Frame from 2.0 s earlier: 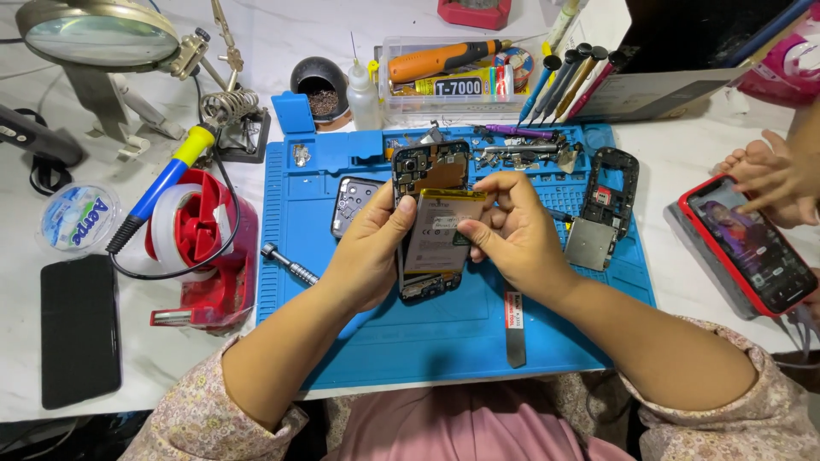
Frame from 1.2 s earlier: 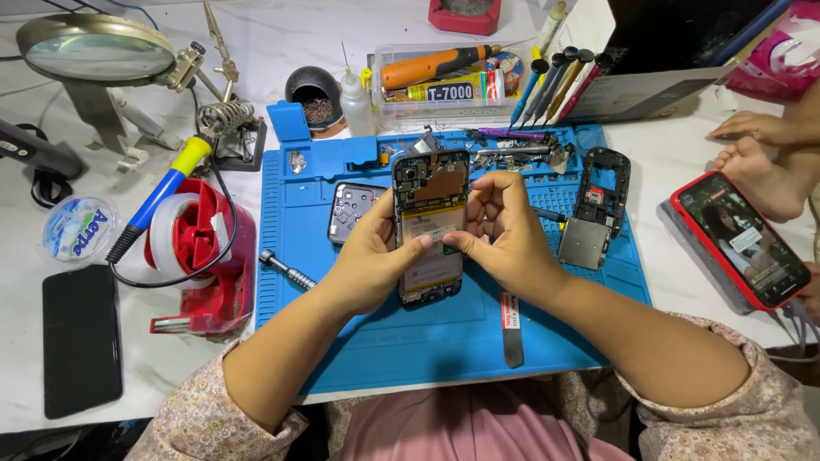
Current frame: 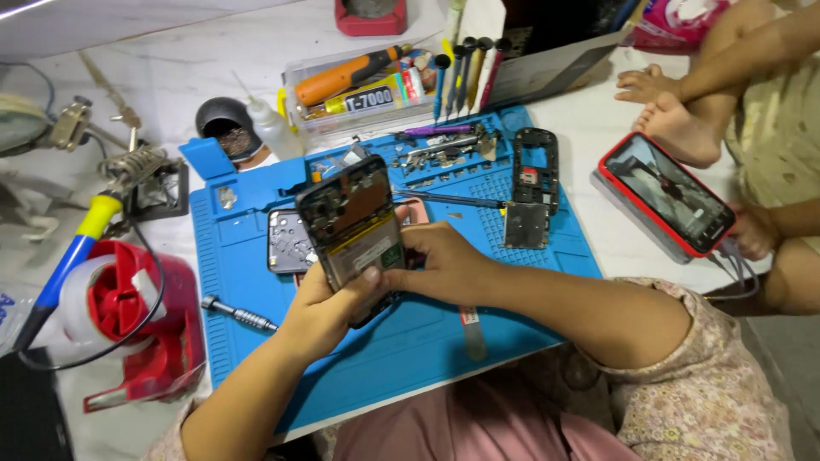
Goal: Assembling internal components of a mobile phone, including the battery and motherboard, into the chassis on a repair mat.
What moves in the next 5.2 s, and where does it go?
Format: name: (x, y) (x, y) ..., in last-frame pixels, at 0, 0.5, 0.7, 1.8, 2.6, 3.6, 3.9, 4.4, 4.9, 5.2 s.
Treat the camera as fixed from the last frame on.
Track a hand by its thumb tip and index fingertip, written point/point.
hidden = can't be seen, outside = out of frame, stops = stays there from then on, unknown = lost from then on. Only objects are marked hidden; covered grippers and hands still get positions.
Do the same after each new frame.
open phone chassis: (356, 241) (345, 235) (352, 237) (358, 240) (315, 234) (297, 238) (303, 236) (303, 229) (317, 246) (330, 228)
silver phone battery with yellow edges: (368, 262) (354, 249) (360, 251) (363, 257) (330, 256) (316, 256) (319, 252) (333, 259) (343, 265) (361, 272)
flat metal pry tool with red label: (471, 327) (471, 327) (471, 327) (471, 327) (471, 327) (381, 239) (375, 237) (394, 235) (400, 253) hidden
left hand: (373, 272)/(377, 263) (357, 269)/(359, 218) (347, 260)/(365, 214) (339, 263)/(370, 210) (294, 245)/(324, 191) (266, 264)/(319, 197) (277, 265)/(317, 197) (284, 268)/(311, 209) (272, 228)/(343, 225) (310, 252)/(333, 205)
right hand: (376, 280)/(403, 274) (373, 237)/(358, 204) (377, 235)/(364, 212) (383, 231)/(382, 222) (466, 297)/(445, 294) (400, 250)/(388, 243) (393, 249)/(384, 243) (392, 268)/(389, 251) (380, 263)/(386, 281) (366, 269)/(371, 284)

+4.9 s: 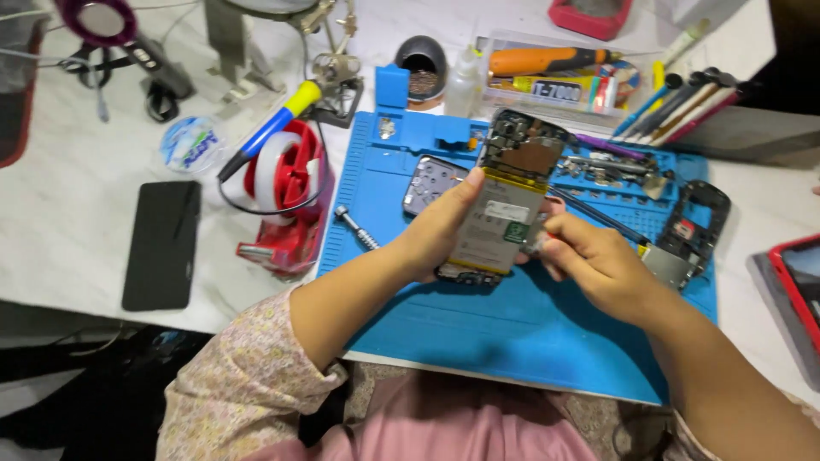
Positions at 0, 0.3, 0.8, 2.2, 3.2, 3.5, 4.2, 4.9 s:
open phone chassis: (504, 199) (526, 187) (477, 190) (493, 227) (492, 233) (490, 225) (495, 216) (466, 196)
silver phone battery with yellow edges: (497, 227) (514, 239) (514, 319) (514, 326) stops
left hand: (480, 165)/(530, 189) (505, 200)/(531, 167) (461, 151)/(485, 159) (478, 189)/(487, 179) (478, 187)/(488, 176) (484, 185)/(485, 174) (500, 176)/(490, 171) (450, 151)/(450, 153)
right hand: (548, 239)/(541, 258) (537, 239)/(530, 255) (528, 297)/(552, 300) (524, 293)/(540, 294) (529, 291)/(543, 295) (539, 289)/(551, 283) (543, 285)/(558, 282) (527, 271)/(538, 266)

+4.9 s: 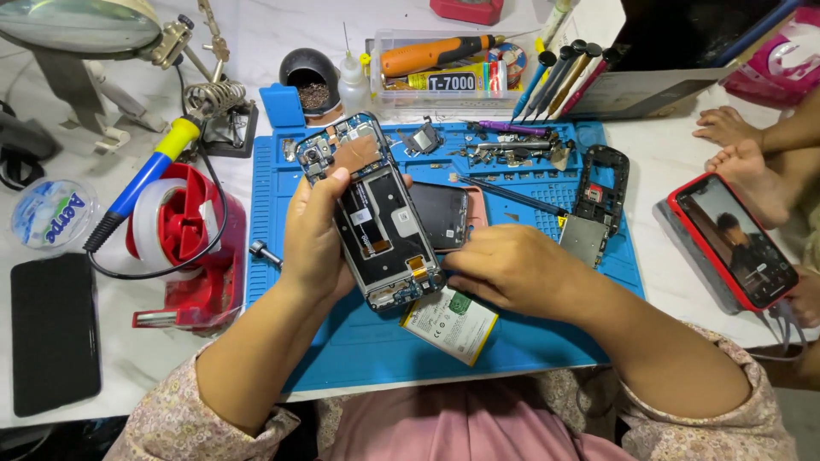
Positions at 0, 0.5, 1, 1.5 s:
open phone chassis: (370, 214) (377, 246) (387, 293) (399, 299)
left hand: (342, 171)/(345, 172) (365, 195)/(353, 161) (395, 227)/(432, 196) (418, 229)/(461, 224)
right hand: (448, 277)/(459, 269) (437, 331)/(412, 275) (424, 303)/(412, 262) (461, 265)/(446, 239)

